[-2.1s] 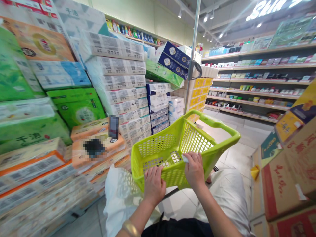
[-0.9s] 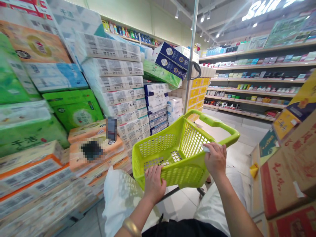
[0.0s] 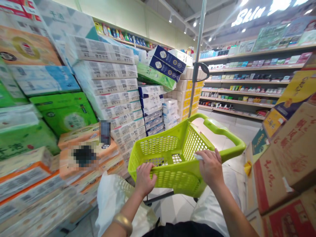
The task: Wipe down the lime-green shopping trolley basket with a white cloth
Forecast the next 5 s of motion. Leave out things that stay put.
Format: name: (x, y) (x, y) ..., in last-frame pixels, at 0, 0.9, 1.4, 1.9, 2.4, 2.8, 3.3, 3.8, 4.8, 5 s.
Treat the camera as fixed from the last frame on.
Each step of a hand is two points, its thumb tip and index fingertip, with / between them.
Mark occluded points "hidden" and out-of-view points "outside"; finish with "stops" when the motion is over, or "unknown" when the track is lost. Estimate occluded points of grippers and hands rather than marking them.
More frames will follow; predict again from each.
white cloth: (198, 156) (221, 160) (210, 164) (212, 164) (209, 164) (230, 161) (226, 161) (222, 162) (242, 166) (234, 169)
left hand: (154, 174)/(155, 170) (195, 184)/(194, 159) (191, 190)/(191, 164) (189, 188)/(191, 163) (188, 187)/(191, 163) (189, 189)/(192, 165) (184, 188)/(189, 165) (185, 189)/(189, 166) (183, 186)/(188, 168) (177, 179)/(179, 166)
right hand: (204, 157)/(197, 153) (223, 163)/(215, 157) (213, 168)/(205, 160) (214, 167)/(206, 159) (213, 167)/(205, 160) (231, 165)/(222, 158) (228, 166)/(220, 159) (222, 167)/(214, 159) (242, 168)/(234, 163) (236, 171)/(228, 166)

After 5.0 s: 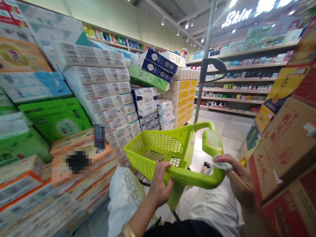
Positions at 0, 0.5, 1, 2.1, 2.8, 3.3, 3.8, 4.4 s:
lime-green shopping trolley: (175, 155) (170, 153) (170, 151) (169, 150) (167, 148) stops
white cloth: (223, 166) (202, 165) (200, 156) (184, 153) (176, 160) (178, 162) (183, 161) (187, 157)
left hand: (170, 180)/(172, 166) (183, 190)/(182, 177) (183, 182)/(181, 175) (173, 179)/(171, 175) (176, 172)/(173, 153) stops
right hand: (225, 167)/(217, 164) (205, 171)/(196, 165) (201, 164)/(192, 157) (188, 157)/(179, 152) (178, 164)/(173, 154) (178, 163)/(173, 158) (181, 161)/(176, 157) (181, 158)/(177, 152)

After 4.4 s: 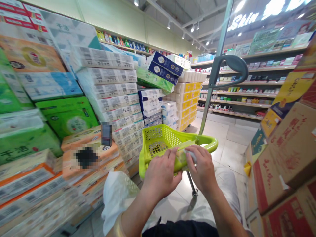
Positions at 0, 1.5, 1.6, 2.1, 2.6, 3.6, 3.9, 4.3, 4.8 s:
white cloth: (192, 155) (190, 146) (188, 150) (186, 156) (180, 163) (184, 163) (196, 156) (200, 153) (202, 156)
left hand: (178, 170)/(177, 149) (177, 171)/(176, 147) (177, 171)/(175, 147) (177, 171)/(175, 149) (176, 171)/(176, 149) (176, 170)/(175, 152) (178, 171)/(175, 153) (177, 171)/(176, 153) (175, 173)/(174, 157)
right hand: (186, 156)/(182, 151) (184, 146)/(182, 145) (183, 149)/(180, 146) (184, 158)/(181, 151) (181, 165)/(176, 156) (183, 166)/(179, 158) (193, 159)/(190, 152) (197, 154)/(194, 148) (198, 155)/(194, 151)

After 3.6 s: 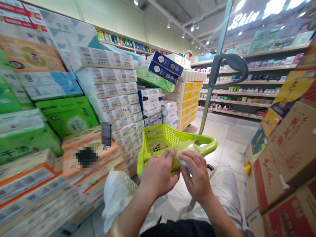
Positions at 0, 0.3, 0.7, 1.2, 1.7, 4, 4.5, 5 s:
white cloth: (184, 163) (196, 156) (201, 152) (202, 156) (202, 161) (203, 164) (202, 165) (200, 166)
left hand: (176, 170)/(175, 152) (178, 171)/(176, 153) (178, 171)/(176, 153) (175, 173)/(174, 157) (160, 164)/(162, 150) (182, 179)/(183, 168) stops
right hand: (183, 166)/(179, 158) (193, 158)/(190, 151) (197, 153)/(194, 148) (198, 154)/(194, 151) (198, 160)/(195, 156) (205, 167)/(199, 162) (201, 167)/(196, 164) (201, 170)/(195, 168)

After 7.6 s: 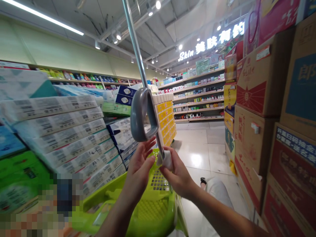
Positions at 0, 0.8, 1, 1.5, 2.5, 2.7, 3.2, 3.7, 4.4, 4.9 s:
lime-green shopping trolley: (148, 194) (137, 208) (132, 215) (131, 214) (136, 195) (139, 192) (143, 193) (144, 195) (146, 194) (147, 194)
white cloth: (165, 159) (151, 113) (144, 93) (138, 102) (166, 176) (168, 185) (167, 201) (156, 207) (163, 197) (160, 199)
left hand: (156, 154)/(155, 137) (159, 145)/(148, 118) (158, 142)/(147, 112) (152, 143)/(145, 119) (165, 183)/(156, 160) (168, 192)/(160, 170) (161, 214)/(156, 186) (142, 229)/(139, 199) (146, 222)/(149, 198) (145, 223)/(149, 201)

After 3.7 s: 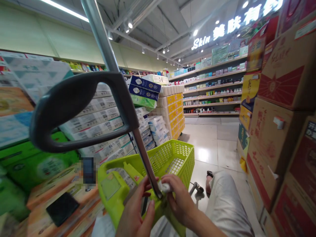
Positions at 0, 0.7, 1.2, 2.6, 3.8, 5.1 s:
lime-green shopping trolley: (154, 174) (156, 174) (156, 174) (155, 171) (161, 155) (161, 157)
white cloth: (164, 187) (170, 180) (168, 181) (163, 190) (165, 159) (159, 161)
left hand: (152, 200)/(150, 178) (155, 197)/(158, 178) (155, 197)/(159, 180) (154, 197)/(158, 181) (156, 160)/(158, 158) (157, 161)/(156, 164)
right hand: (170, 194)/(162, 185) (174, 187)/(165, 183) (172, 188)/(164, 184) (168, 193)/(159, 189) (168, 163)/(161, 160) (159, 155)/(158, 152)

